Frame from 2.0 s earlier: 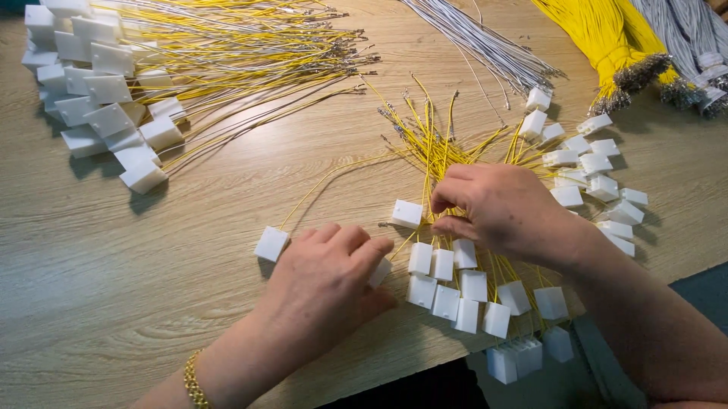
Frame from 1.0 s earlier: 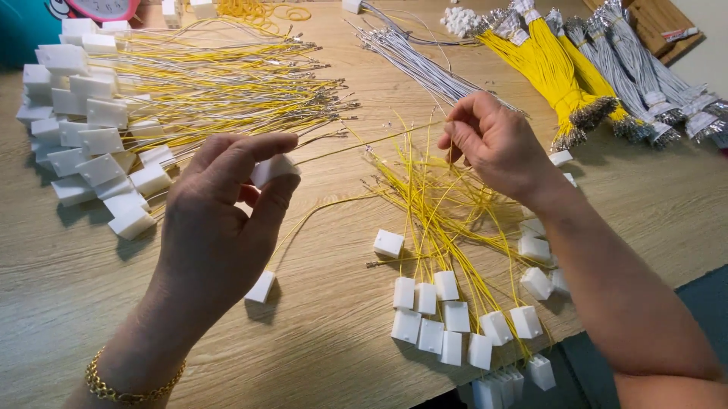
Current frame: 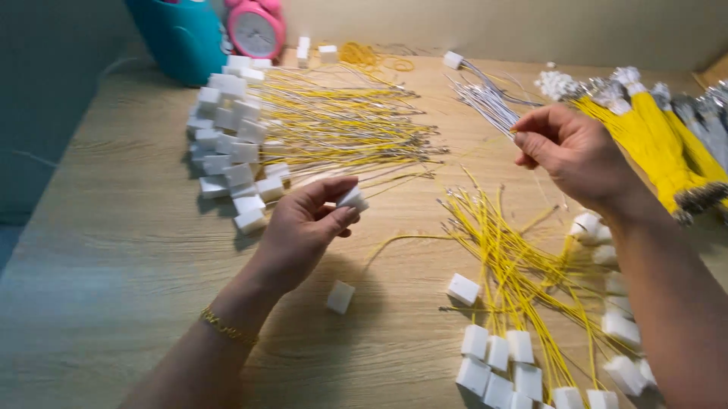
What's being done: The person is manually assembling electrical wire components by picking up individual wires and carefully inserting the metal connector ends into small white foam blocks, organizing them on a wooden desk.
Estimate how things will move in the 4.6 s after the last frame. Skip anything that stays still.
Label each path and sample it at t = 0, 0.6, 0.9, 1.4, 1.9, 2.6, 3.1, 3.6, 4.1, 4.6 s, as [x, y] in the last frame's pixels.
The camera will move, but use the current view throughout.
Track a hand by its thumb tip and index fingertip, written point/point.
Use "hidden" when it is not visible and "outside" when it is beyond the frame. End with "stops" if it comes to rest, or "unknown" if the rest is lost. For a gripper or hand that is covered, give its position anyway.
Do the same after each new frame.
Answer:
white block with yellow wire: [351, 200] [319, 178] [316, 172] [318, 179] [324, 185] [329, 187] stops
white wire with metal ends: hidden hidden hidden [536, 135] [540, 140] [531, 161] [369, 171] [354, 176] [365, 170] [363, 173]
left hand: [356, 211]/[357, 182] [323, 187]/[322, 167] [307, 167]/[310, 154] [311, 181]/[312, 168] [322, 182]/[323, 172] [323, 186]/[326, 174] [318, 186]/[322, 168] [314, 179]/[322, 173] stops
right hand: [517, 140]/[514, 133] [461, 139]/[449, 134] [458, 158]/[449, 158] [482, 112]/[482, 113] [485, 106]/[482, 116] [503, 74]/[502, 82] [376, 162]/[373, 163] [362, 168]/[363, 174] [373, 167]/[372, 168] [372, 171]/[376, 171]

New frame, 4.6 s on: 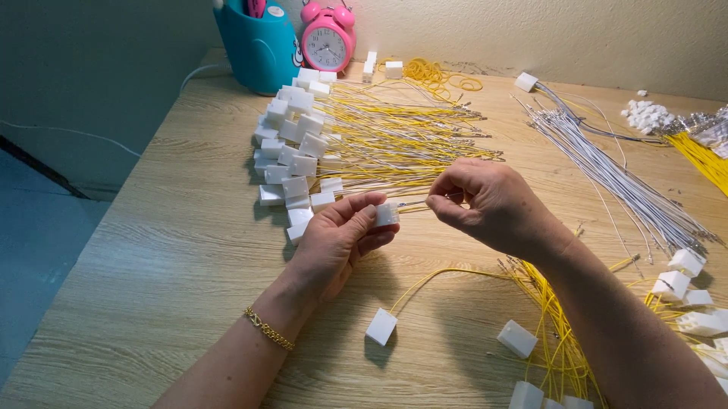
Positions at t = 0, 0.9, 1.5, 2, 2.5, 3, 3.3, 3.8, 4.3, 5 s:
white block with yellow wire: [386, 215] [387, 214] [388, 216] [390, 219] [389, 216] [387, 217] [385, 216] [383, 212] [372, 203] [310, 170]
white wire with metal ends: [424, 202] [409, 209] [406, 211] [406, 212] [402, 211] [401, 211] [399, 211] [400, 206] [403, 204] [406, 168]
left hand: [372, 208]/[382, 197] [376, 207]/[385, 196] [378, 208]/[388, 198] [379, 210]/[390, 201] [377, 207]/[387, 196] [378, 209]/[389, 199] [376, 208]/[386, 197] [373, 204]/[383, 193] [363, 194]/[371, 180] [307, 168]/[306, 158]
right hand: [434, 200]/[437, 202] [416, 208]/[418, 210] [414, 211]/[418, 213] [412, 209]/[417, 210] [408, 211]/[409, 212] [407, 210]/[411, 214] [405, 210]/[411, 213] [408, 205]/[406, 206] [421, 205]/[411, 214] [487, 161]/[482, 166]

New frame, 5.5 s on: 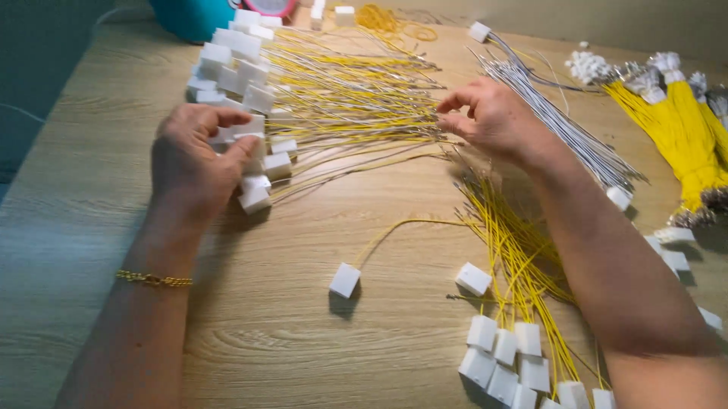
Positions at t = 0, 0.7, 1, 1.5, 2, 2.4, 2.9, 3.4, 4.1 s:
white block with yellow wire: [249, 130] [257, 168] stops
bunch of white blocks with yellow wires: hidden outside outside outside outside outside outside [476, 361] [455, 329]
cluster of white blocks with yellow wires: [504, 358] [504, 358] [504, 358] [502, 366] [488, 321] [493, 322] [478, 263] [446, 231] [446, 231]
left hand: [250, 139]/[245, 121] [423, 261]/[427, 253] [510, 381]/[513, 325] outside/[551, 355] [485, 371]/[532, 320] [496, 370]/[531, 316] [481, 310]/[506, 263] [426, 307]/[450, 292] [379, 331]/[384, 297]
right hand: [437, 122]/[441, 111] [531, 287]/[526, 287] [580, 333]/[568, 296] [671, 385]/[654, 335] outside outside [573, 406]/[481, 386] [473, 360]/[424, 304] [505, 331]/[513, 317]

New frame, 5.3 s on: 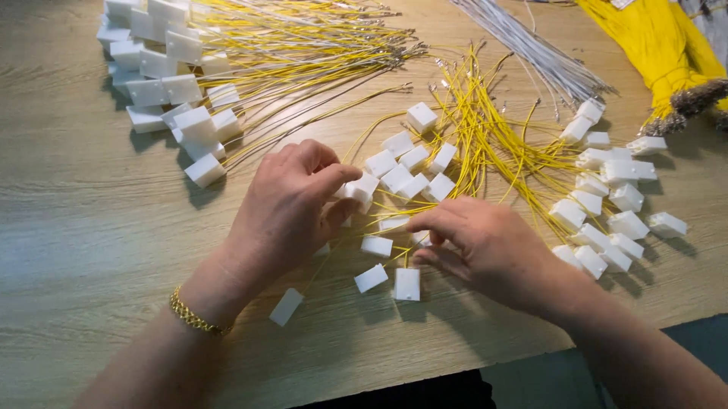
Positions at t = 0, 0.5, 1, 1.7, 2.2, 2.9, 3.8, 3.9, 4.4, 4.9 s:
white block with yellow wire: [422, 236] [438, 190] [338, 74] [300, 126] [292, 129] [308, 146] [303, 142] [305, 139] [305, 138] [292, 126]
white wire with metal ends: hidden hidden hidden hidden hidden [534, 30] outside outside outside [299, 103]
left hand: [355, 200]/[355, 174] [366, 172]/[382, 153] [332, 77]/[358, 35] [295, 124]/[307, 101] [285, 134]/[299, 110] [300, 149]/[312, 130] [295, 145]/[309, 125] [296, 145]/[311, 123] [295, 143]/[309, 119] [287, 125]/[302, 104]
right hand: [416, 256]/[408, 231] [510, 174]/[499, 162] [429, 86]/[412, 75] [541, 64]/[534, 55] [516, 48]/[483, 51] outside/[455, 2] outside outside outside [301, 102]/[312, 105]

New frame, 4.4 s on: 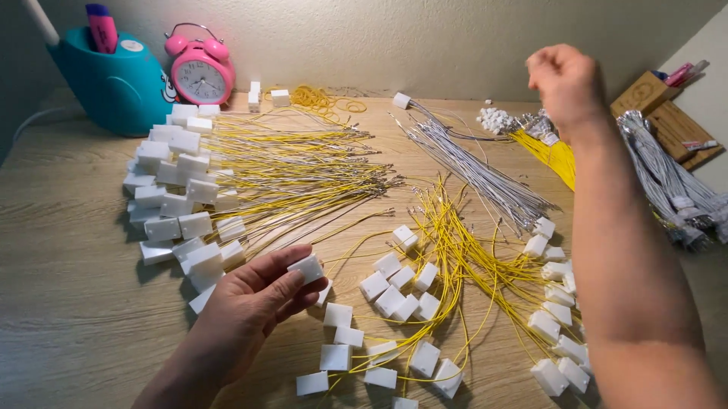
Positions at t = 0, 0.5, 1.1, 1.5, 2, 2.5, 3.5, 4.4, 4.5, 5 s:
white block with yellow wire: [306, 270] [296, 261] stops
white wire with metal ends: [535, 125] [305, 245] [323, 238] [319, 241] [320, 242] [316, 247] [311, 246] [307, 247] stops
left hand: [298, 278]/[310, 252] [292, 262]/[305, 240] [281, 260]/[292, 233] [284, 261]/[296, 235] [285, 262]/[296, 234] [292, 265]/[303, 237] [289, 263]/[299, 234] stops
right hand: [533, 59]/[531, 77] [307, 244]/[316, 246] [329, 231]/[332, 241] [324, 235]/[333, 243] [326, 236]/[337, 246] [321, 242]/[333, 250] [318, 240]/[327, 247] [312, 242]/[317, 249] stops

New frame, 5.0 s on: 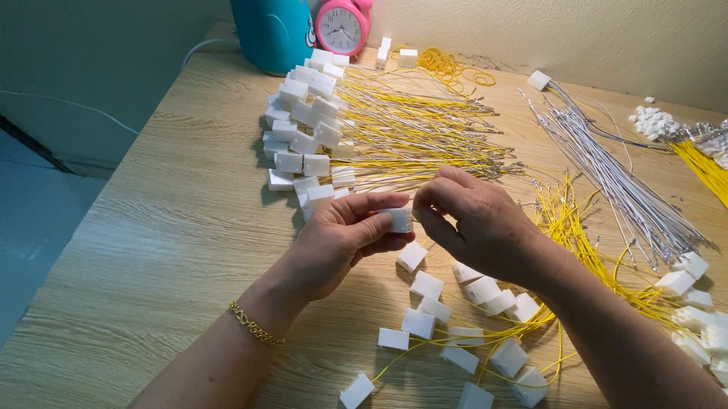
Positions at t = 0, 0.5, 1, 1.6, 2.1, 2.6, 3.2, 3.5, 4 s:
white block with yellow wire: [396, 220] [395, 222] [395, 220] [373, 197] [368, 195] stops
white wire with metal ends: [413, 210] [412, 211] [411, 209] [388, 189] [382, 184] stops
left hand: [390, 218]/[406, 197] [392, 220]/[407, 202] [389, 217]/[405, 199] [366, 195]/[380, 173] [362, 194]/[376, 171] [358, 190]/[370, 166] stops
right hand: [418, 209]/[423, 211] [416, 208]/[422, 209] [417, 205]/[423, 206] [389, 180]/[396, 180] [382, 176]/[389, 176] [389, 179]/[391, 177] [389, 184]/[392, 185] [387, 189]/[391, 192] [390, 184]/[386, 187]

